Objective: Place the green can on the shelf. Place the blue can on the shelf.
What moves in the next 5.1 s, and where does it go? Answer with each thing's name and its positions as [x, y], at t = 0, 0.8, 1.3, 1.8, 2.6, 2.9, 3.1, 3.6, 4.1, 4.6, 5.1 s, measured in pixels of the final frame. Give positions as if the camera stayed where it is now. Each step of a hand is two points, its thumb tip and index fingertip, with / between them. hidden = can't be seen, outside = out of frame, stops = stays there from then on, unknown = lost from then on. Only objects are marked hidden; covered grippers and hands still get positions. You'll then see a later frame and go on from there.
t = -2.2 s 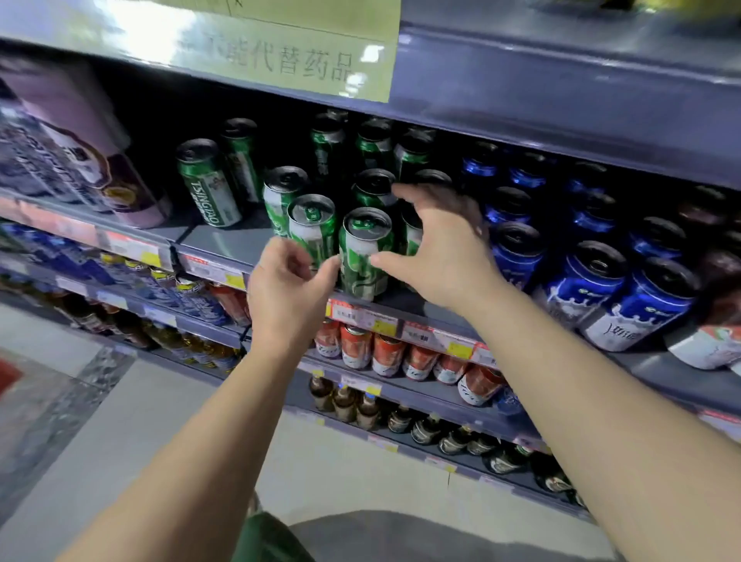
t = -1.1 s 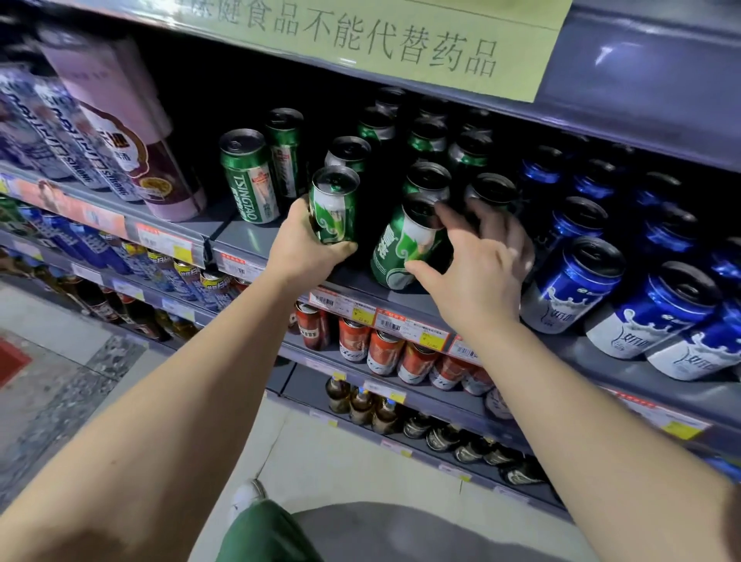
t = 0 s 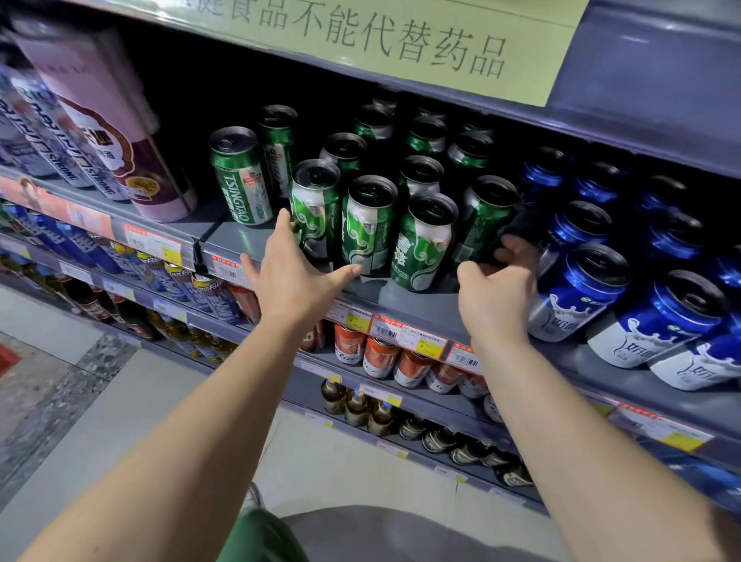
green Snow beer can: [315, 209] [319, 210] [326, 208] [333, 206] [334, 206] [329, 210] stops
green Snow beer can: [368, 225] [368, 225] [368, 225] [368, 225] [378, 233] [384, 229] stops
green Snow beer can: [423, 241] [429, 241] [434, 242] [440, 243] [427, 262] [433, 249] [436, 250] stops
green Snow beer can: [484, 217] [455, 189] [462, 185] stops
blue and white can: [577, 293] [577, 293] [577, 293] [577, 293] [577, 293] [577, 293] [577, 293] [577, 293] [577, 293] [574, 287] [537, 275]
left hand: [360, 260]/[280, 207] [352, 267]/[318, 207] [377, 256]/[317, 215] [344, 244]/[299, 212] [339, 243]/[301, 215] [356, 243]/[307, 209] [392, 263]/[342, 241] [385, 264]/[348, 246] [517, 322]/[472, 274] [568, 325]/[526, 294] [539, 312]/[494, 280]
right hand: [468, 267]/[496, 238] [442, 261]/[457, 204] [413, 266]/[440, 252] [419, 272]/[452, 269] [372, 216]/[391, 178] [393, 221]/[440, 179] [413, 232]/[449, 197] [425, 229]/[451, 193] [570, 282]/[568, 271] [637, 236]/[619, 210] [600, 252]/[570, 217]

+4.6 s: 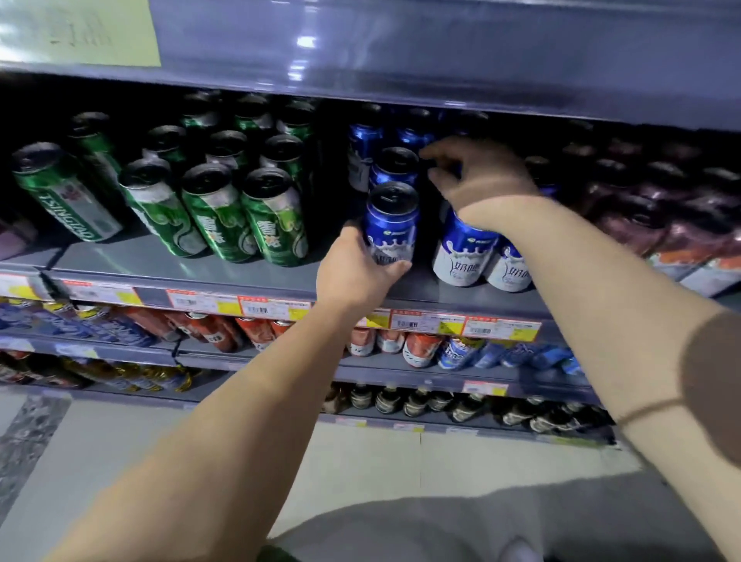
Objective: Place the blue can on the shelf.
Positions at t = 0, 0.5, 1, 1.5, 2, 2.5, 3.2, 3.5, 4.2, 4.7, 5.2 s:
blue and white can: [391, 226] [358, 223] [377, 225] [376, 227] [376, 227] [377, 228] [377, 230] [377, 230] [365, 226] stops
blue and white can: [465, 247] [465, 247] [465, 247] [465, 247] [465, 247] [465, 247] [465, 247] [465, 247] [443, 232] [423, 226] [417, 227]
blue and white can: [395, 169] [372, 171] [368, 166] stops
blue and white can: [473, 168] [474, 168] [475, 167] [470, 170] [427, 195] [431, 181] stops
blue and white can: [540, 176] [540, 176] [540, 176] [540, 176] [540, 176] [523, 183] [495, 174] [473, 178] [478, 186] stops
left hand: [408, 261]/[369, 243] [381, 256]/[340, 237] [396, 260]/[355, 241] [396, 258]/[352, 239] [395, 258]/[353, 237] [396, 258]/[351, 242] [396, 258]/[351, 241] [396, 258]/[354, 240] [388, 263]/[377, 233] [392, 260]/[369, 226] [389, 253]/[371, 222]
right hand: [430, 168]/[418, 149] [417, 190]/[390, 165] [473, 174]/[494, 152] [465, 158]/[500, 158] [425, 174]/[436, 174] [513, 169]/[532, 167] [479, 168]/[494, 159] [466, 167]/[477, 150] [439, 238]/[465, 181] [411, 251]/[443, 230] [409, 255]/[440, 236]

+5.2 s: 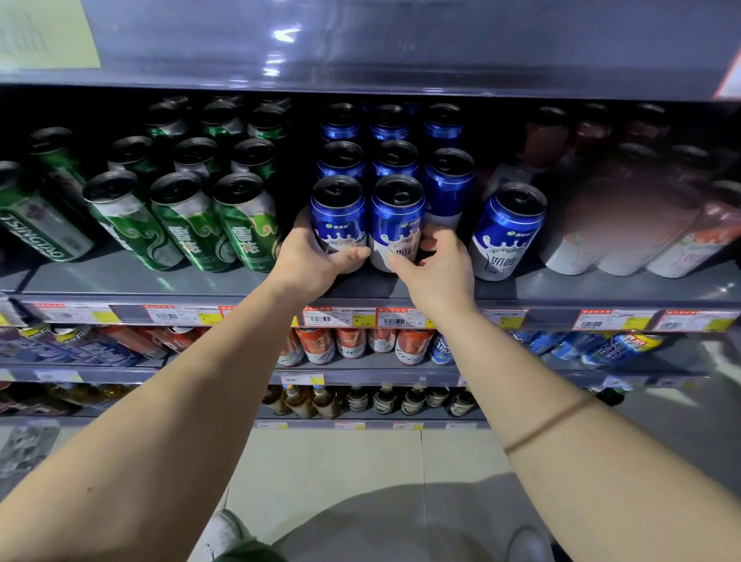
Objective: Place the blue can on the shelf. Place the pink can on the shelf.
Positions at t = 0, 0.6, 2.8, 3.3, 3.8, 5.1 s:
blue and white can: [506, 231] [506, 231] [453, 222] stops
pink and white can: [505, 177] [505, 177] [505, 177] [499, 186] [495, 197] [537, 218]
right hand: [390, 252]/[420, 231] [464, 275]/[499, 273] [448, 254]/[452, 219] [490, 206]/[527, 165] [472, 218]/[518, 193] [588, 271]/[597, 260]

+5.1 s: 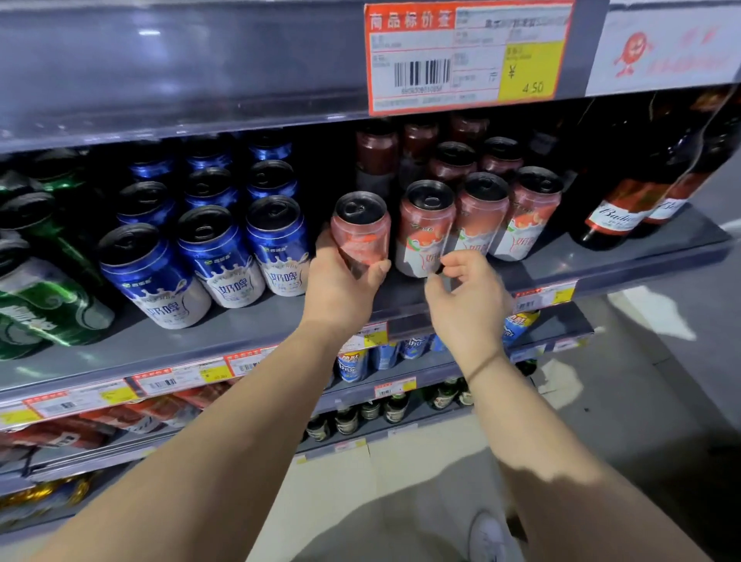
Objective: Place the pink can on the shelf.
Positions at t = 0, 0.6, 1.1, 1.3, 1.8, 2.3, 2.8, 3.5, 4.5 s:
pink and white can: [361, 232] [363, 209] [402, 183] [403, 181] [411, 171] stops
pink and white can: [424, 228] [424, 228] [424, 228] [424, 228] [410, 229] [413, 228] [408, 225] [403, 227] [395, 224]
pink and white can: [476, 217] [476, 217] [476, 217] [476, 217] [476, 217] [476, 217] [476, 217] [468, 220] [458, 217]
pink and white can: [526, 213] [526, 213] [526, 213] [526, 213] [526, 213] [515, 211] [510, 212] [511, 213] [501, 214]
left hand: [383, 265]/[350, 237] [384, 239]/[346, 220] [368, 258]/[372, 197] [376, 263]/[374, 205] [441, 275]/[391, 230] [441, 267]/[380, 209] [438, 270]/[403, 236] [431, 269]/[394, 222] [421, 262]/[371, 209]
right hand: [432, 272]/[438, 260] [420, 283]/[419, 276] [420, 285]/[433, 262] [422, 286]/[445, 251] [509, 240]/[566, 218] [477, 247]/[513, 216] [493, 253]/[491, 222] [488, 262]/[482, 216] [472, 240]/[513, 209]

